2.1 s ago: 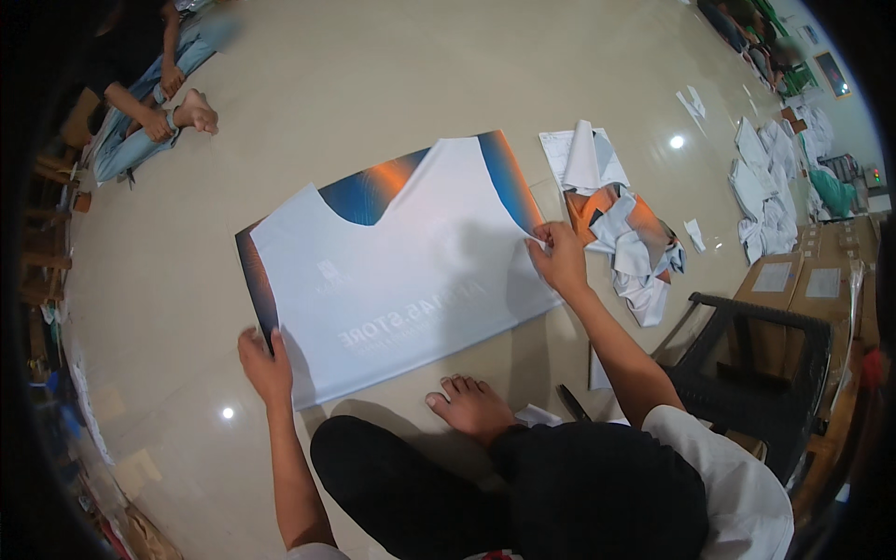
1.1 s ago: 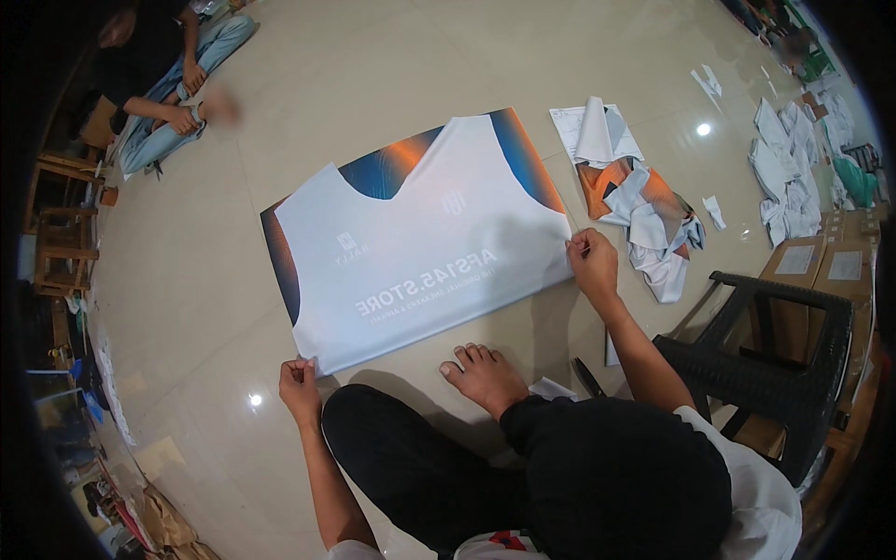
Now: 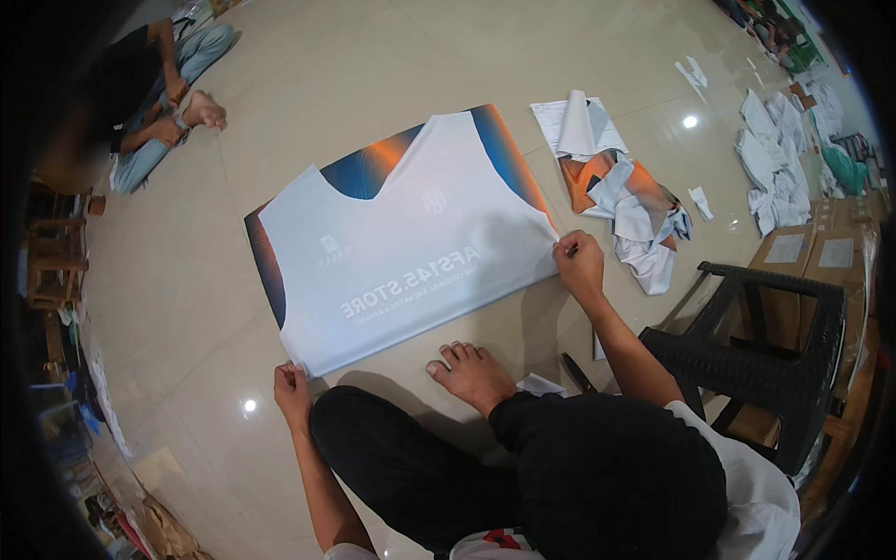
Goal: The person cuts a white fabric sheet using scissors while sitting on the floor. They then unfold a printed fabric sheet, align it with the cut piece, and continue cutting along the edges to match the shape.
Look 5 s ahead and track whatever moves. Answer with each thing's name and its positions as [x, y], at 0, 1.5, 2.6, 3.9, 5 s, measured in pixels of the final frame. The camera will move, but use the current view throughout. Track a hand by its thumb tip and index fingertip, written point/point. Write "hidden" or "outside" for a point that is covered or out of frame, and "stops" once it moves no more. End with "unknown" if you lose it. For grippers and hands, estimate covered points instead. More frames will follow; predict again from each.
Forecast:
V-neck jersey front panel with AFS145.STORE print: [406, 249] [396, 238] [385, 205] [271, 265] [244, 316]
left hand: [297, 365]/[295, 369] [357, 283]/[337, 271] [444, 252]/[425, 234] [134, 313]/[136, 297] [239, 427]/[236, 417]
right hand: [558, 246]/[564, 245] [491, 250]/[489, 234] [463, 239]/[438, 230] [296, 139]/[296, 127] [328, 374]/[323, 372]

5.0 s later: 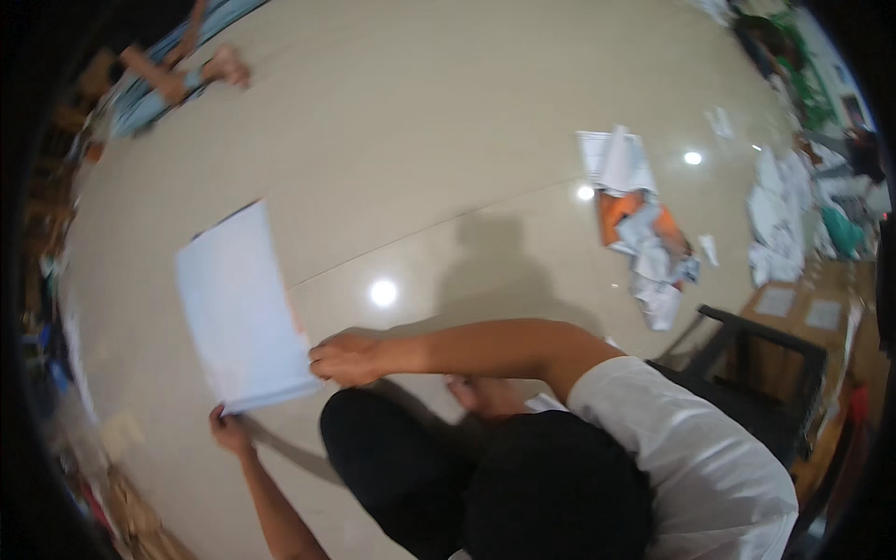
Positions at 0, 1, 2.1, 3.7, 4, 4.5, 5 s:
V-neck jersey front panel with AFS145.STORE print: [245, 308] [227, 318] stops
blue-orange jersey back panel with PB. RALLY print: [654, 259] [654, 259] [648, 251] outside [660, 375] [440, 213] [456, 238]
small orange and white sleeve piece: [637, 230] [676, 232] [570, 293] [547, 348] stops
left hand: [219, 420]/[217, 409] [277, 324]/[252, 303] [571, 325]/[565, 308] unknown
right hand: [330, 378]/[324, 375] [718, 216]/[703, 211] [664, 239]/[666, 245] unknown

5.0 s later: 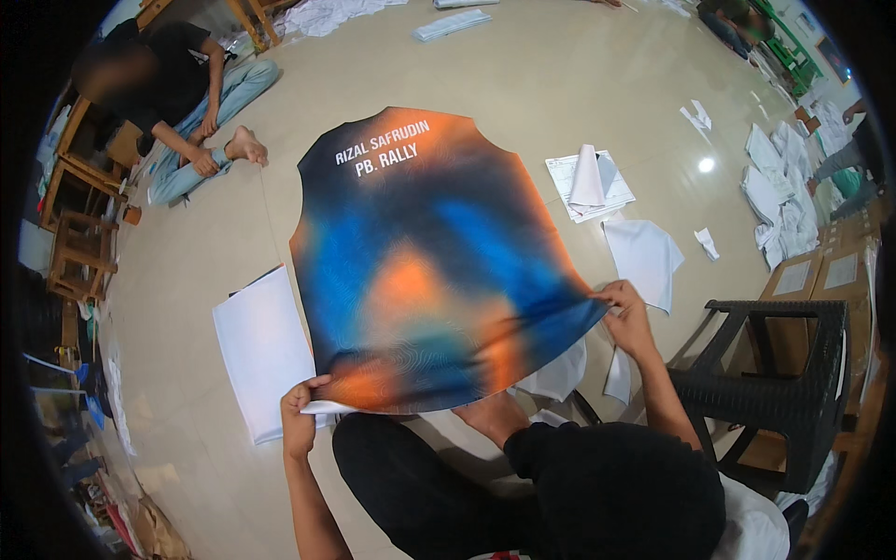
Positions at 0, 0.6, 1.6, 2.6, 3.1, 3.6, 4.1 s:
blue-orange jersey back panel with PB. RALLY print: [427, 266] [424, 323] [421, 264] [423, 261] [405, 228] [389, 129] [420, 255]
left hand: [313, 402]/[306, 406] [236, 454]/[238, 461] [275, 249]/[276, 242] [309, 371]/[308, 381] [193, 270]/[196, 270] [141, 263]/[143, 261] [309, 356]/[301, 357]
right hand: [603, 316]/[593, 300] [678, 298]/[665, 293] [506, 154]/[516, 164] [571, 283]/[577, 289] [574, 122]/[570, 111] [607, 93]/[599, 87] [572, 263]/[571, 250]

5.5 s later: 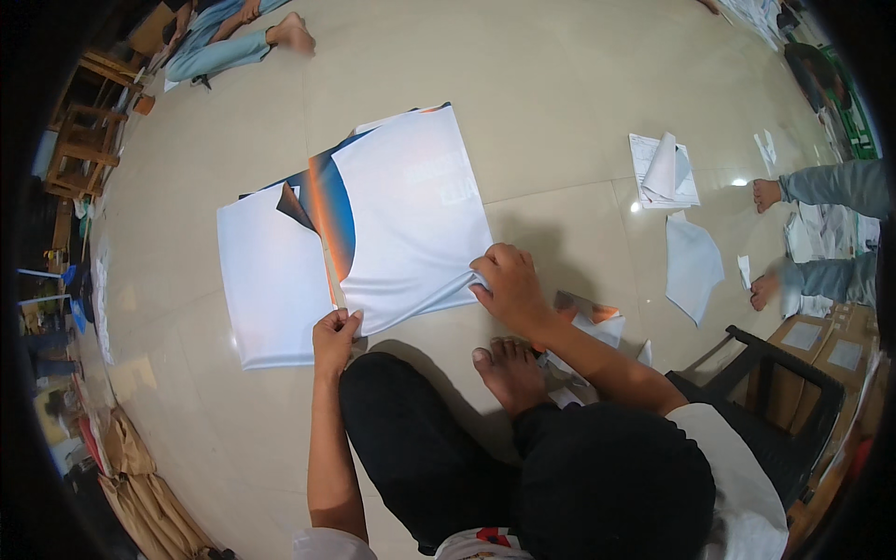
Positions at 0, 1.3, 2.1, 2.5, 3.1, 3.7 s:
blue-orange jersey back panel with PB. RALLY print: [399, 217] [408, 217] [440, 259] [434, 101] [436, 192] [435, 202]
left hand: [358, 311]/[357, 323] [353, 311]/[335, 315] [193, 246]/[185, 223] [144, 165]/[149, 149] [377, 285]/[373, 287] [303, 330]/[289, 325]
right hand: [477, 285]/[473, 271] [489, 297]/[499, 287] [564, 186]/[546, 168] [609, 56]/[571, 42] [518, 258]/[513, 256] [525, 276]/[524, 271]

